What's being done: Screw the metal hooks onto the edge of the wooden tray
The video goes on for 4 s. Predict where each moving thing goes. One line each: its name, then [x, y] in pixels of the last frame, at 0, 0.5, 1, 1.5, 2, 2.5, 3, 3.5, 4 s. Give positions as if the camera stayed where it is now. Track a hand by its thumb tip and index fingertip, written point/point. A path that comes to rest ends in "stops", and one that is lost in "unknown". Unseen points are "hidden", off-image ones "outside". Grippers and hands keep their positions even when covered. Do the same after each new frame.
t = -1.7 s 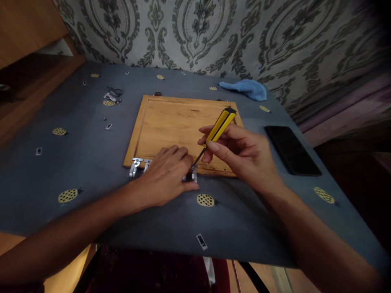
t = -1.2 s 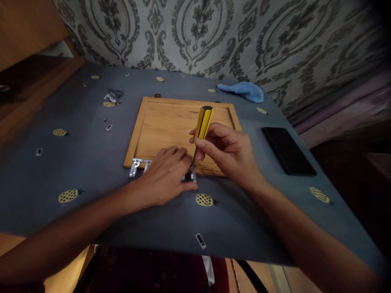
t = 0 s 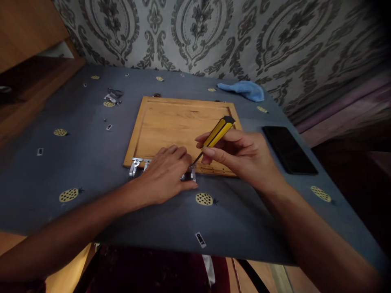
yellow and black screwdriver: [214, 138] [213, 141] [224, 134] [217, 138] [214, 140] [215, 138] [216, 140] [222, 136] [219, 137]
right hand: [200, 151]/[197, 144] [200, 154]/[196, 146] [200, 145]/[210, 144] [196, 151]/[205, 149] [201, 152]/[197, 146] [204, 149]/[198, 140] [203, 152]/[199, 143] [201, 145]/[211, 145] [198, 149]/[207, 146]

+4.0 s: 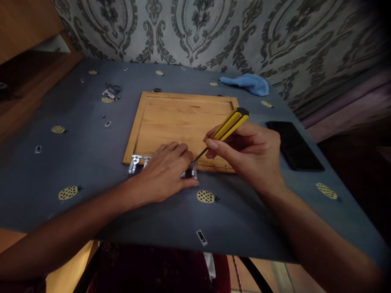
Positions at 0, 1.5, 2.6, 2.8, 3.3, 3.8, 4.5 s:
yellow and black screwdriver: [222, 133] [222, 138] [222, 140] [221, 141] [222, 140] [241, 127] [229, 134]
right hand: [199, 146]/[209, 142] [203, 150]/[206, 145] [203, 153]/[207, 148] [208, 154]/[204, 143] [210, 152]/[206, 144] [220, 134]/[224, 133] [212, 145]/[212, 138]

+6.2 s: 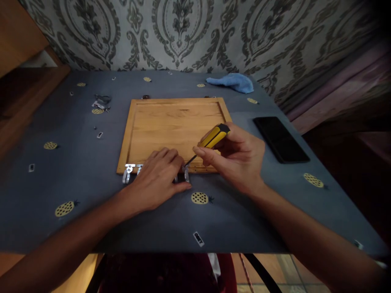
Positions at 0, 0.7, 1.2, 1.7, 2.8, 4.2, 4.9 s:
yellow and black screwdriver: [208, 142] [212, 140] [208, 144] [208, 144] [207, 146] [217, 144] [208, 149]
right hand: [188, 148]/[208, 151] [192, 144]/[210, 147] [188, 154]/[196, 147] [191, 155]/[196, 146] [196, 155]/[195, 149] [198, 146]/[213, 156] [190, 156]/[205, 157]

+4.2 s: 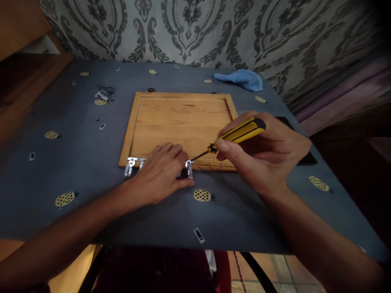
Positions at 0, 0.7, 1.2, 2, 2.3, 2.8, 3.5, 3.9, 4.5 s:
yellow and black screwdriver: [230, 138] [218, 144] [216, 143] [234, 138] [224, 140] [219, 142] [221, 136] [218, 138] [216, 140]
right hand: [208, 140]/[224, 151] [198, 151]/[214, 152] [206, 150]/[203, 141] [216, 139]/[227, 143] [203, 145]/[218, 149] [198, 149]/[215, 152] [208, 147]/[221, 137] [204, 149]/[219, 139] [201, 150]/[217, 143]

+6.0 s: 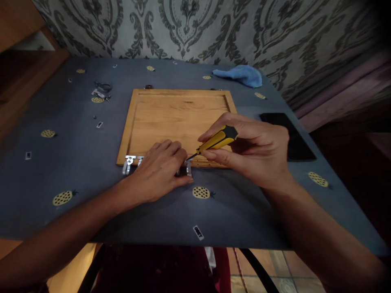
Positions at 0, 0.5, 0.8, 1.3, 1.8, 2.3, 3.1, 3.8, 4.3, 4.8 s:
yellow and black screwdriver: [213, 142] [212, 141] [212, 141] [226, 133] [216, 136] [215, 139] [213, 141] [214, 139] [231, 135] [219, 138]
right hand: [196, 156]/[206, 151] [190, 156]/[209, 154] [192, 152]/[211, 153] [206, 137]/[217, 142] [196, 145]/[210, 147] [194, 152]/[205, 150] [191, 150]/[200, 149] [191, 148]/[202, 149] [205, 138]/[214, 137] [196, 144]/[207, 143]

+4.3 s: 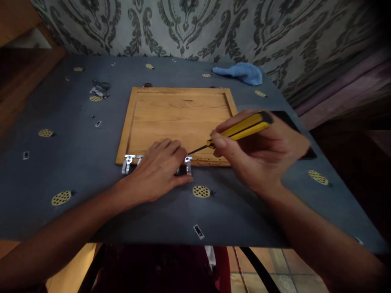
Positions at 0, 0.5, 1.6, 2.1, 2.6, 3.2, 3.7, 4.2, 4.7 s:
yellow and black screwdriver: [232, 133] [220, 136] [217, 145] [217, 140] [219, 138] [230, 132] [224, 135] [217, 135] [221, 138]
right hand: [205, 137]/[214, 135] [197, 142]/[207, 141] [194, 152]/[203, 153] [195, 152]/[199, 147] [198, 148]/[205, 145] [206, 140]/[213, 138] [200, 144]/[210, 147] [201, 142]/[209, 145] [207, 143]/[234, 153]

